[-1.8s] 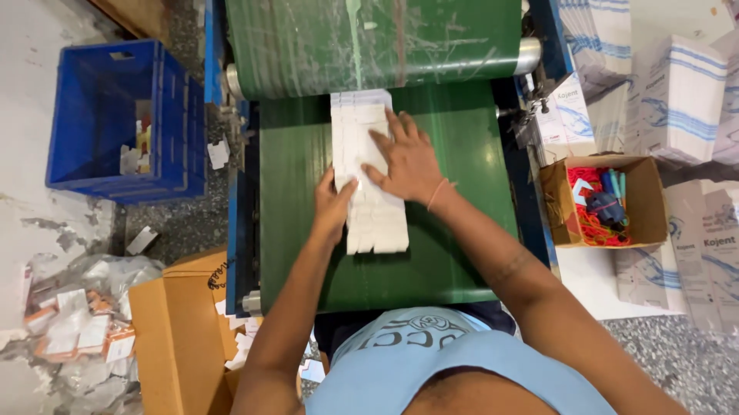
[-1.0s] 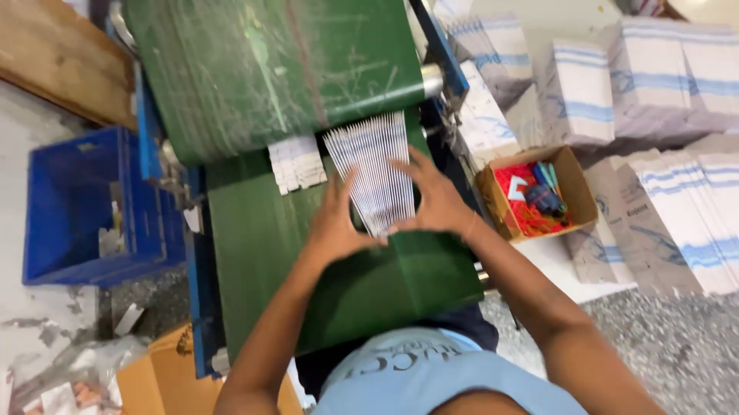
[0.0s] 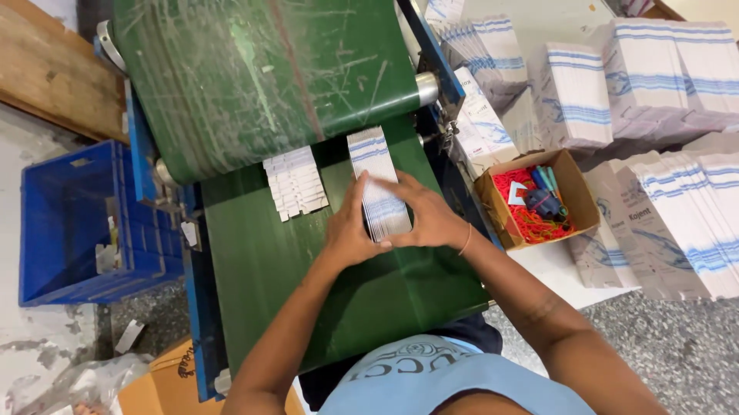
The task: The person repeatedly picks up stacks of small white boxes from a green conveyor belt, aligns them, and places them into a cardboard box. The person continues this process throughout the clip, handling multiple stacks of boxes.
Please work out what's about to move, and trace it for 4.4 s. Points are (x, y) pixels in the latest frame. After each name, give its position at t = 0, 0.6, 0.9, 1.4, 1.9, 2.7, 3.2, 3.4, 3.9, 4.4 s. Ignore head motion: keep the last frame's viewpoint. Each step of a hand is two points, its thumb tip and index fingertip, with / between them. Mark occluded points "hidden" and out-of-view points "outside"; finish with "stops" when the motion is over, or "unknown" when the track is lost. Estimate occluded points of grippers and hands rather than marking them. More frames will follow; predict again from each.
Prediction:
small batch of flat white cartons: (296, 182) (296, 182) (296, 182) (296, 182) (296, 182) (284, 190) (286, 201) (236, 257) (341, 217) hidden
left hand: (394, 246)/(361, 174) (417, 251)/(362, 184) (416, 253)/(361, 187) (417, 258)/(364, 191) (419, 263)/(363, 196) (275, 214)/(275, 212) (271, 223)/(272, 218) (228, 299)/(218, 288) (372, 269)/(353, 224) (386, 246)/(359, 176)
right hand: (385, 242)/(378, 174) (385, 211)/(407, 151) (384, 212)/(406, 152) (387, 216)/(407, 157) (386, 222)/(408, 162) (366, 203)/(391, 147) (370, 209)/(394, 152) (369, 211)/(392, 153) (369, 233)/(389, 165) (388, 234)/(378, 173)

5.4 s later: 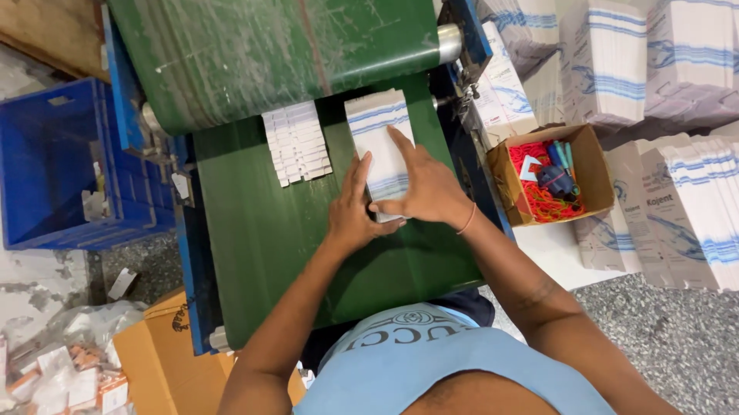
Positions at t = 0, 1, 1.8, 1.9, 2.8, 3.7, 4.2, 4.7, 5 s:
stack of flat white cartons: (382, 150) (386, 150) (375, 155) (377, 156) (387, 162) (383, 148) (391, 144) (457, 222) (571, 224)
small batch of flat white cartons: (297, 143) (297, 143) (281, 147) (283, 144) (370, 180) hidden hidden hidden hidden
left hand: (402, 225)/(364, 155) (414, 226)/(360, 150) (277, 158)/(280, 157) (279, 152)/(284, 152) (378, 251)/(368, 208) (399, 220)/(365, 142) (408, 216)/(366, 149) (460, 232)/(437, 204) (539, 194)/(535, 176)
right hand: (376, 211)/(393, 126) (373, 179)/(421, 120) (372, 179)/(416, 120) (374, 180)/(417, 120) (381, 210)/(415, 139) (387, 205)/(398, 126) (391, 169)/(427, 104) (473, 240)/(458, 203) (578, 260)/(553, 219)

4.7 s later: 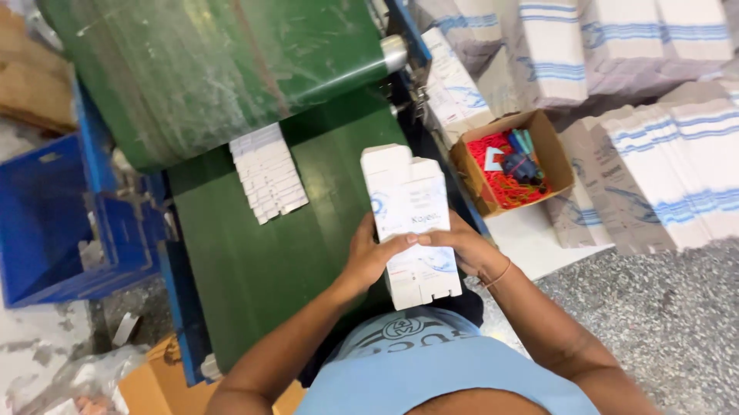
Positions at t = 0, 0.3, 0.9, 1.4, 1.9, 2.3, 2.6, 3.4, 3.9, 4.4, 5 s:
stack of flat white cartons: (411, 227) (519, 215) (557, 220) (550, 222) (549, 229) (548, 222) (533, 224) (504, 236) (515, 232) (551, 180) (491, 202)
red rubber band: hidden hidden hidden hidden hidden hidden hidden hidden (512, 197) (526, 182) (471, 238)
left hand: (412, 237)/(394, 213) (483, 191)/(482, 175) (551, 131)/(543, 124) (512, 165)/(509, 159) (531, 169)/(529, 164) (487, 206)/(489, 200) (485, 222)/(487, 209) (426, 177)/(431, 173) (484, 213)/(502, 197) (472, 245)/(444, 240) (439, 254)/(431, 220)
right hand: (424, 242)/(413, 209) (524, 249)/(503, 213) (565, 256)/(529, 218) (558, 252)/(520, 216) (555, 260)/(518, 223) (551, 252)/(519, 216) (546, 250)/(507, 221) (529, 271)/(493, 225) (502, 263)/(507, 201) (543, 206)/(522, 180) (503, 236)/(520, 193)

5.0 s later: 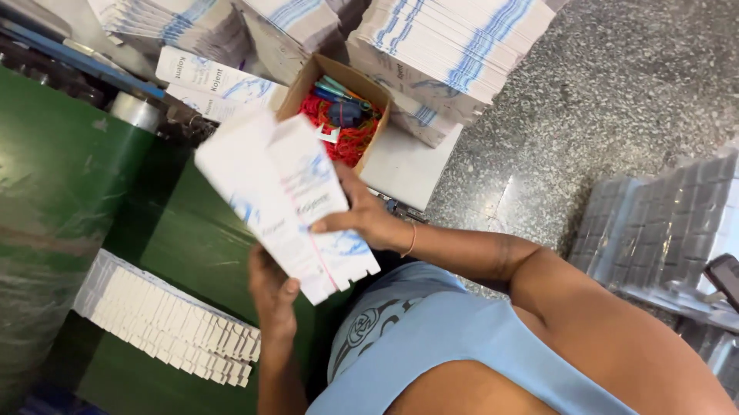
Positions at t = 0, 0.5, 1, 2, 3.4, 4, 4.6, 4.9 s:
stack of flat white cartons: (289, 202) (293, 197) (447, 14) outside outside stops
stack of flat white cartons: (167, 319) (167, 319) (167, 319) (167, 319) (167, 319) (203, 333) (122, 341) (122, 340)
red rubber band: (309, 236) (309, 213) (440, 27) hidden hidden hidden hidden hidden
left hand: (297, 271)/(272, 243) (315, 250)/(300, 210) (377, 245)/(370, 229) (355, 252)/(347, 242) (363, 255)/(364, 244) (269, 381)/(244, 384) (156, 337)/(142, 328) (153, 327)/(115, 331)
right hand: (322, 222)/(319, 163) (348, 252)/(331, 187) (459, 55)/outside outside outside (282, 336)/(272, 310) (154, 344)/(120, 310) (138, 335)/(99, 305)

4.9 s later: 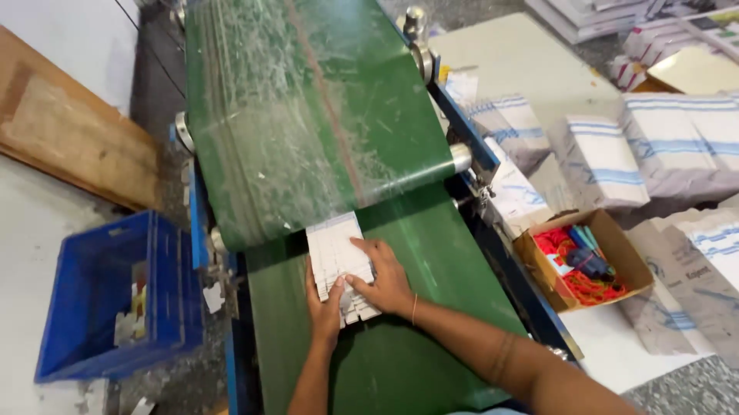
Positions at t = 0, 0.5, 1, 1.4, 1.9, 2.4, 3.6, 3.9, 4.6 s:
left hand: (341, 275)/(313, 255) (340, 277)/(316, 255) (337, 281)/(314, 259) (338, 285)/(316, 262) (339, 289)/(316, 266) (341, 302)/(313, 277) (354, 312)/(321, 285) (355, 316)/(321, 288) (358, 325)/(324, 295)
right hand: (351, 273)/(356, 235) (354, 276)/(360, 236) (353, 281)/(358, 240) (355, 285)/(359, 243) (355, 289)/(359, 247) (354, 297)/(359, 253) (360, 310)/(365, 266) (358, 313)/(365, 267) (364, 323)/(371, 277)

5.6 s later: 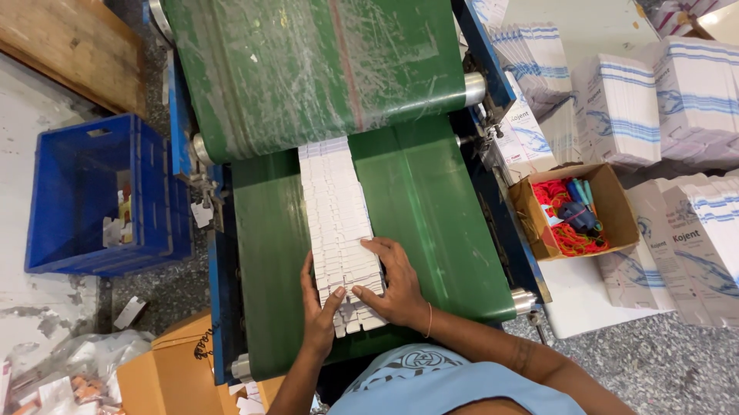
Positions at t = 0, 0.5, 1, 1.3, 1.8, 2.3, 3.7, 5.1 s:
stack of flat white cartons: (342, 236) (340, 222) (338, 212) (343, 266) (405, 182) (408, 181) stops
small batch of flat white cartons: hidden hidden hidden (326, 156) (326, 156) (326, 156) (326, 156) (325, 254)
left hand: (342, 289)/(313, 254) (323, 238)/(306, 217) (327, 228)/(305, 202) (325, 314)/(308, 263) (400, 272)/(391, 191) (408, 247)/(390, 182) (339, 203)/(333, 192) (302, 283)/(295, 253)
right hand: (354, 289)/(366, 242) (340, 232)/(342, 179) (335, 214)/(339, 167) (354, 294)/(366, 243) (424, 246)/(430, 168) (417, 248)/(415, 186) (402, 202)/(427, 135) (400, 204)/(425, 137)

